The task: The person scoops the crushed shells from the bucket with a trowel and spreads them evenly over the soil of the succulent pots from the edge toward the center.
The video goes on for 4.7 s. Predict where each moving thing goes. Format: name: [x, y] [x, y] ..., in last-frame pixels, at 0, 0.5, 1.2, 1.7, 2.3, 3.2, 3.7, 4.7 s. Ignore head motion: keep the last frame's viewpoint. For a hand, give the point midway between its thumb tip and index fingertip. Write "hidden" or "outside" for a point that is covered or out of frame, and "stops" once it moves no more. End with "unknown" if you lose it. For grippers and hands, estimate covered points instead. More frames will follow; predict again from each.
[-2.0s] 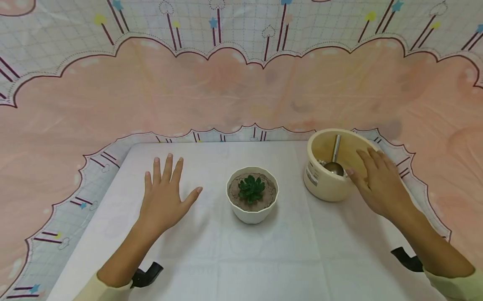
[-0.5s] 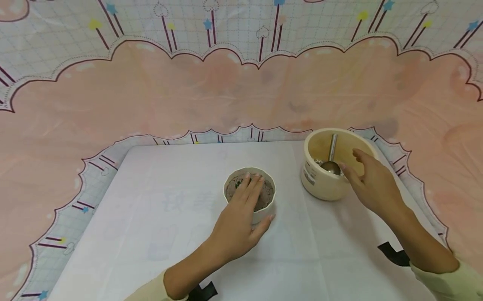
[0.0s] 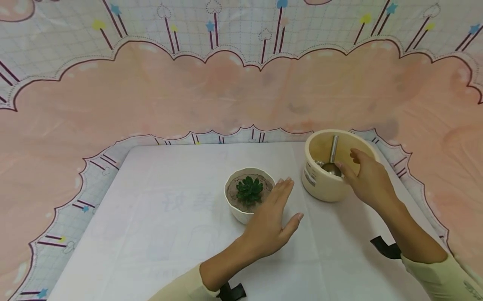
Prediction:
metal scoop trowel: [332, 163] [332, 163] [332, 163] [332, 162] [331, 162] [332, 164] [336, 159] [339, 150]
left hand: [292, 196] [302, 187] [316, 171] [317, 163] stops
right hand: [338, 156] [337, 153] [332, 150] [326, 154] [322, 152] [325, 146] [335, 139] [342, 133]

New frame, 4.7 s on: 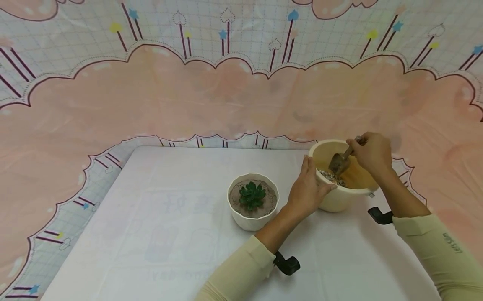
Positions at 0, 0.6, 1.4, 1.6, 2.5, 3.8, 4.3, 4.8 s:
metal scoop trowel: [343, 159] [342, 163] [342, 164] [341, 164] [335, 163] [331, 166] [330, 172] [331, 173]
right hand: [346, 143] [348, 148] [348, 149] [347, 149] [341, 148] [332, 152] [329, 157] [329, 159]

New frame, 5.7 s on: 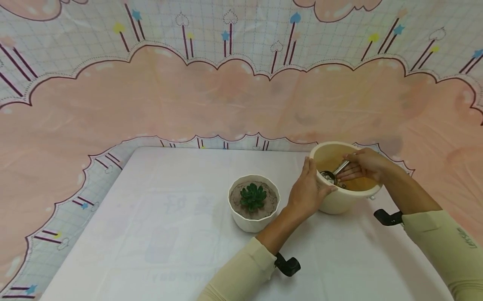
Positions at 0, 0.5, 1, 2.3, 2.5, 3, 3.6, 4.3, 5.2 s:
metal scoop trowel: [334, 174] [337, 169] [340, 164] [356, 156] [358, 156] [356, 157] [351, 159] [344, 167] [332, 185]
left hand: [319, 171] [319, 169] [319, 170] [318, 170] [318, 170] [319, 170] [318, 171] [313, 175] [295, 179]
right hand: [335, 160] [340, 155] [351, 149] [377, 151] [380, 151] [379, 152] [374, 154] [370, 160] [361, 176]

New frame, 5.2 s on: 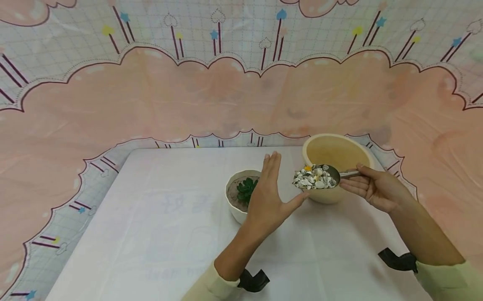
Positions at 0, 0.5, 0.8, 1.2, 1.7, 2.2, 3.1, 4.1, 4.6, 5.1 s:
metal scoop trowel: [325, 176] [320, 181] [317, 184] [310, 191] [304, 191] [300, 191] [297, 189] [294, 188] stops
left hand: [288, 172] [273, 178] [267, 180] [258, 185] [242, 192] unknown
right hand: [351, 166] [348, 171] [347, 177] [339, 183] [329, 184] [325, 185] [322, 183] [318, 178] stops

